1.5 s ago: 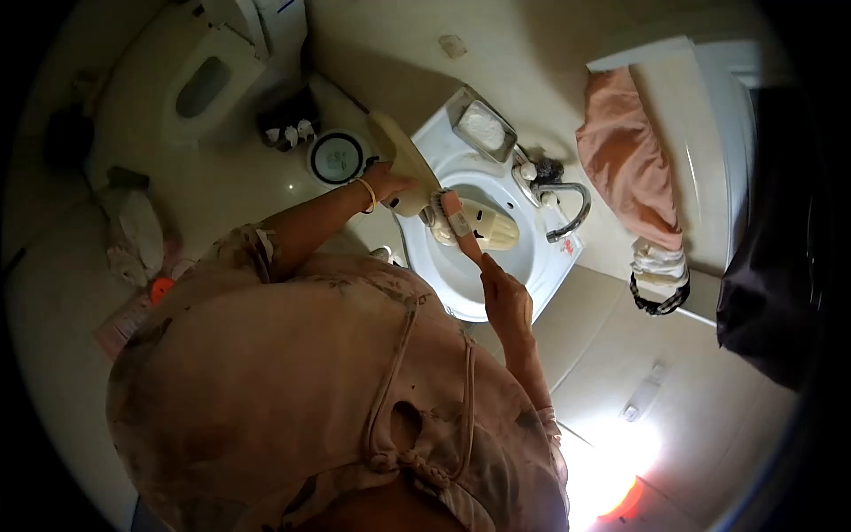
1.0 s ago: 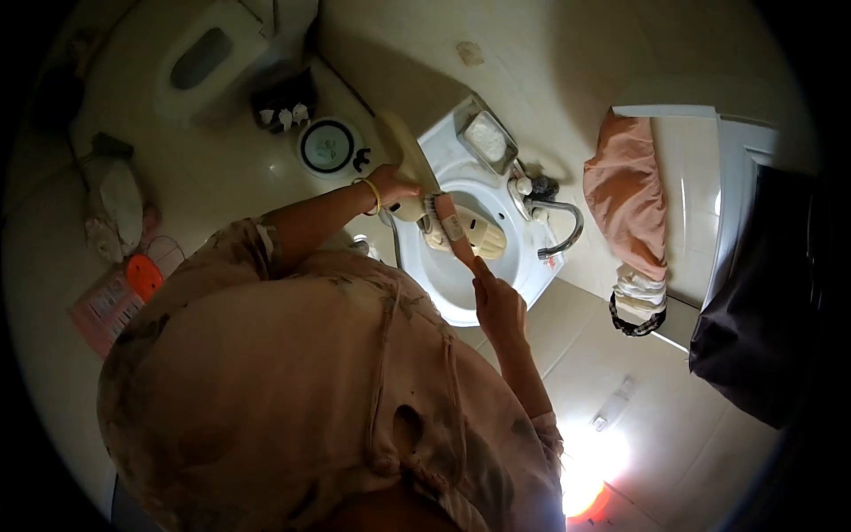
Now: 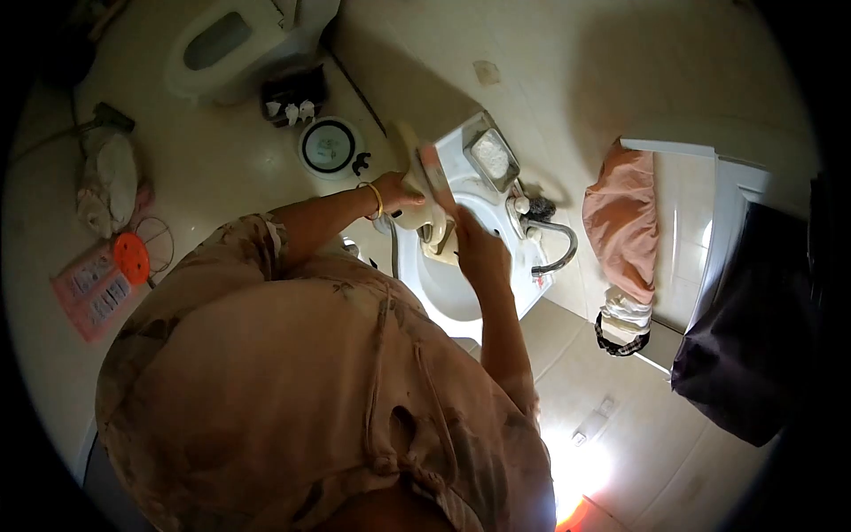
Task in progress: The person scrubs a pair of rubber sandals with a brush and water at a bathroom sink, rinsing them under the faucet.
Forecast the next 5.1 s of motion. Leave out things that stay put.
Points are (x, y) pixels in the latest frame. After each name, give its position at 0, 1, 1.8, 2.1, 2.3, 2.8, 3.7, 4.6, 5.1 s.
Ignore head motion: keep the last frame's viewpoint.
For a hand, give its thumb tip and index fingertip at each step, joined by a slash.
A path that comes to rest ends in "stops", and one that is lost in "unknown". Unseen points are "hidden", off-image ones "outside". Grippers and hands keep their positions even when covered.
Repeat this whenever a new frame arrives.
pink scrub brush: (437, 182) (479, 243) (457, 269) (471, 222) (447, 233) (464, 207) (470, 213) (463, 231) (452, 238)
beige rubber sandal: (415, 180) (422, 184) (432, 189) (415, 179) (416, 188) (417, 187) (419, 181) (423, 198) (419, 193)
left hand: (425, 205)/(422, 193) (430, 197)/(417, 188) (448, 193)/(434, 186) (440, 175)/(436, 183) (437, 172)/(444, 183) (430, 166)/(444, 178) (450, 209)/(444, 193) (442, 161)/(447, 169) (430, 150)/(438, 158)
right hand: (462, 225)/(462, 208) (465, 292)/(481, 276) (442, 310)/(460, 295) (457, 269)/(471, 252) (448, 286)/(457, 265) (463, 256)/(469, 238) (461, 249)/(463, 238) (452, 278)/(460, 259) (440, 285)/(454, 265)

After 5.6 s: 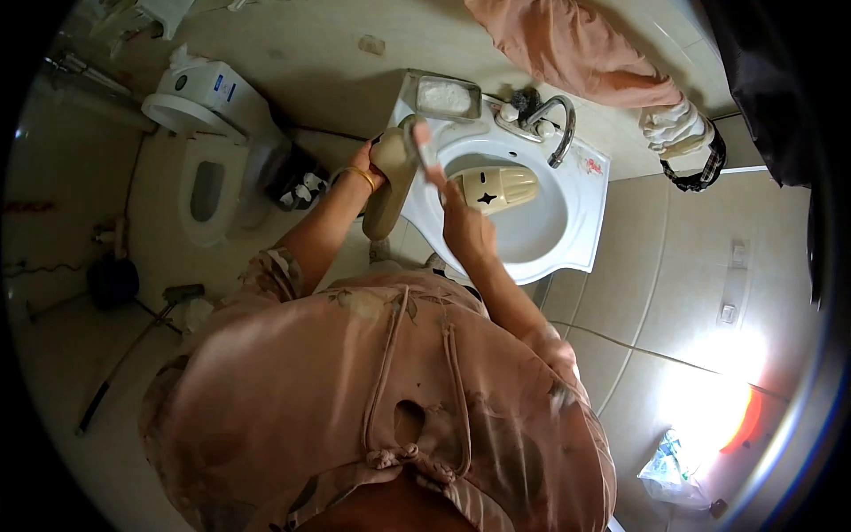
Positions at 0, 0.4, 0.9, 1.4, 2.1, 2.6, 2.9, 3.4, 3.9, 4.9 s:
pink scrub brush: (428, 157) (446, 187) (442, 202) (448, 181) (562, 244) (558, 236) (572, 207) (568, 198) (560, 206) (577, 209)
beige rubber sandal: (391, 177) (382, 181) (373, 182) (389, 180) (526, 212) (529, 215) (518, 209) (518, 201) (531, 192) (544, 195)
left hand: (370, 138)/(387, 135) (405, 166)/(400, 169) (393, 171)/(384, 174) (396, 162)/(396, 165) (547, 184)/(549, 183) (535, 179)/(539, 180) (517, 164)/(524, 167) (528, 164)/(524, 169) (512, 223)/(510, 191) (540, 203)/(547, 175)
right hand: (448, 207)/(451, 182) (461, 225)/(461, 212) (457, 234)/(456, 227) (457, 216)/(459, 208) (547, 292)/(555, 279) (562, 284)/(565, 259) (572, 249)/(575, 227) (566, 242)/(572, 220) (564, 260)/(569, 233) (579, 248)/(581, 229)

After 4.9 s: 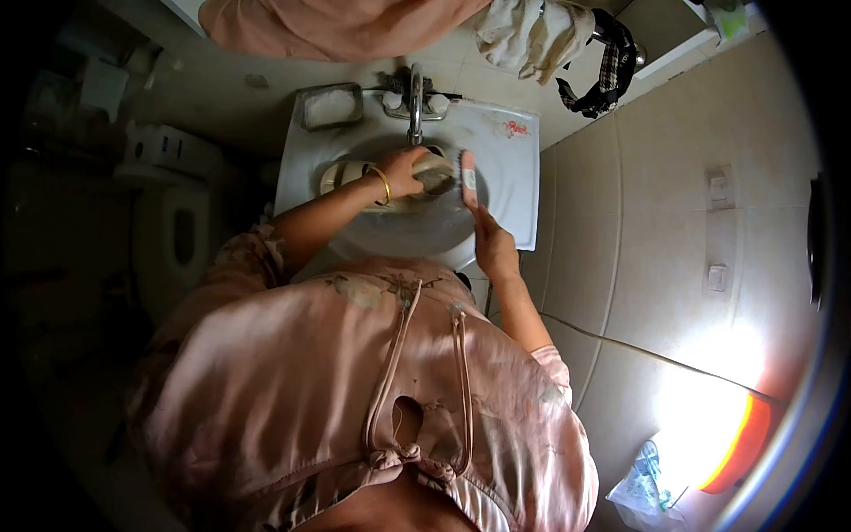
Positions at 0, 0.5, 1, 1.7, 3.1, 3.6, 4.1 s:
pink scrub brush: (468, 182) (479, 191) (475, 172) (424, 175) (444, 194) (460, 180) (513, 183)
beige rubber sandal: (425, 177) (443, 171) (438, 167) (412, 178) (446, 194) (443, 182) (454, 163)
left hand: (420, 186)/(427, 154) (464, 201)/(464, 180) (461, 185)/(456, 175) (387, 170)/(365, 158) (404, 210)/(417, 156) (405, 201)/(435, 156) (430, 161)/(440, 170)
right hand: (480, 227)/(480, 204) (502, 261)/(502, 231) (499, 232)/(500, 206) (439, 215)/(440, 193) (457, 237)/(461, 219) (472, 222)/(479, 204) (509, 235)/(519, 224)

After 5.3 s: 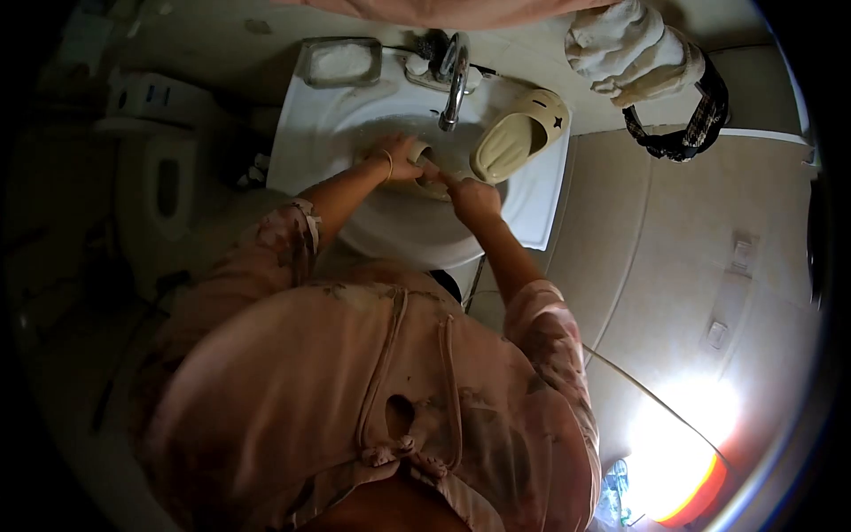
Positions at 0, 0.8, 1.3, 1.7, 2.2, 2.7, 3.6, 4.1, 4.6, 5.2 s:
pink scrub brush: (435, 173) (453, 182) (409, 138) (441, 184) (453, 192) (434, 147) (431, 161) (437, 165) (434, 178) (446, 153)
beige rubber sandal: (410, 170) (430, 172) (407, 170) (413, 176) (393, 165) (397, 169) (386, 175) (395, 176) (393, 166) (392, 174)
left hand: (415, 174)/(412, 139) (420, 162)/(397, 143) (388, 146)/(408, 151) (405, 163)/(419, 166) (404, 160)/(403, 157) (405, 186)/(392, 143) (385, 168)/(385, 139) (394, 154)/(388, 149) (420, 155)/(414, 158) (391, 129)/(400, 132)
right hand: (453, 195)/(442, 175) (482, 222)/(470, 204) (422, 165)/(419, 170) (450, 195)/(446, 183) (462, 226)/(466, 216) (443, 186)/(446, 176) (443, 207)/(445, 190) (448, 202)/(449, 186) (441, 221)/(443, 203) (447, 205)/(455, 181)

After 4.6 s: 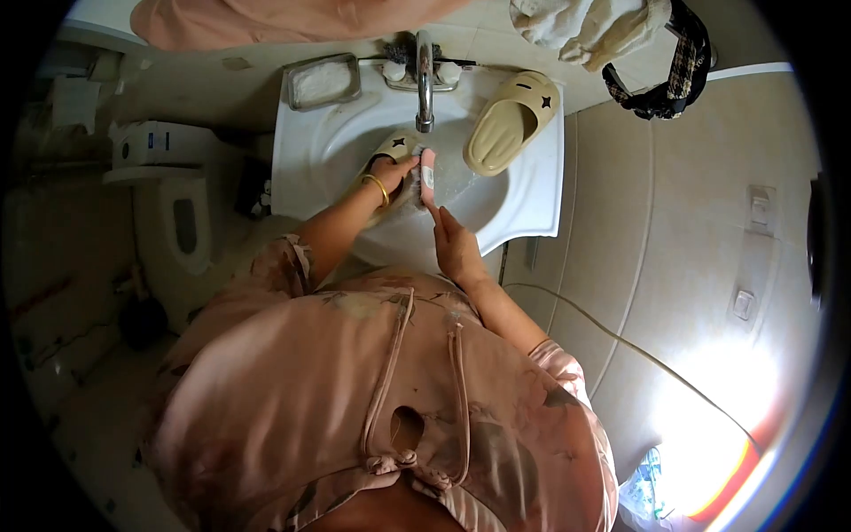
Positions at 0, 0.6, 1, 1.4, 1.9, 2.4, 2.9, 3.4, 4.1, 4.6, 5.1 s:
pink scrub brush: (427, 181) (435, 154) (441, 162) (443, 176) (406, 178) (453, 182) (463, 212) (457, 191) (456, 208) (431, 173) (427, 167)
beige rubber sandal: (386, 176) (385, 183) (374, 174) (367, 175) (380, 171) (384, 170) (390, 180) (410, 196) (409, 189) (399, 189) (386, 199)
left hand: (414, 160)/(410, 163) (381, 139)/(391, 140) (405, 161)/(406, 157) (398, 187)/(395, 182) (402, 195)/(404, 188) (409, 191)/(406, 188) (412, 174)/(405, 177) (432, 188)/(401, 158) (432, 183)/(398, 159) (411, 188)/(374, 170) (399, 194)/(389, 165)
right hand: (440, 223)/(440, 204) (444, 205)/(450, 180) (452, 207)/(456, 189) (457, 209)/(456, 194) (435, 228)/(432, 207) (466, 214)/(463, 200) (475, 239)/(475, 227) (481, 233)/(481, 222) (496, 253)/(496, 239) (454, 206)/(455, 195) (448, 201)/(450, 188)

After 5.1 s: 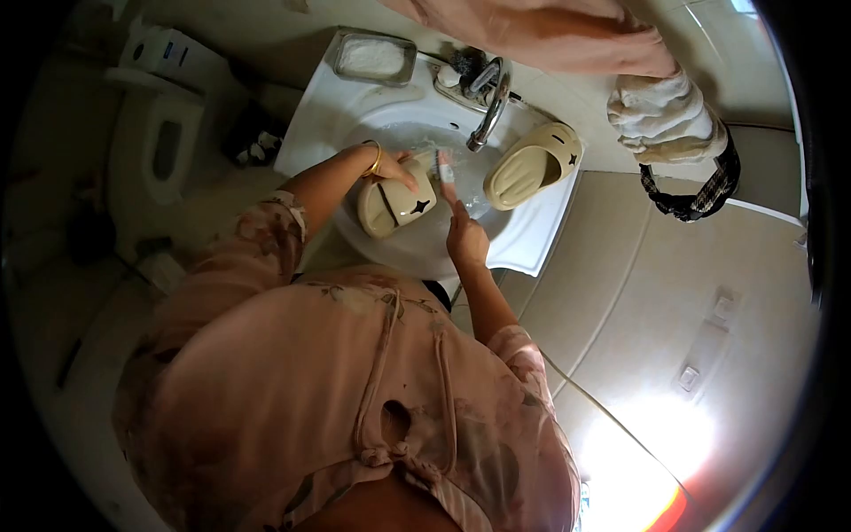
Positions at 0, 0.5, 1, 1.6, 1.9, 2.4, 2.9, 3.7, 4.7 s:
pink scrub brush: (447, 178) (457, 195) (462, 207) (463, 207) (464, 206) (462, 205) (465, 208) (466, 213) (456, 186)
beige rubber sandal: (400, 196) (402, 205) (402, 205) (402, 205) (402, 205) (402, 205) (402, 205) (405, 203) (432, 172)
left hand: (415, 195)/(407, 162) (418, 183)/(418, 181) (424, 174)/(427, 175) (424, 173)/(425, 172) (441, 169)/(441, 168) (493, 114)/(511, 104) (499, 106)/(503, 99) (392, 170)/(376, 161) (426, 142)/(439, 145)
right hand: (457, 217)/(460, 205) (458, 236)/(465, 220) (464, 251)/(473, 237) (464, 251)/(473, 238) (465, 251)/(472, 235) (465, 252)/(475, 235) (464, 255)/(474, 238) (468, 259)/(473, 241) (463, 256)/(475, 227)

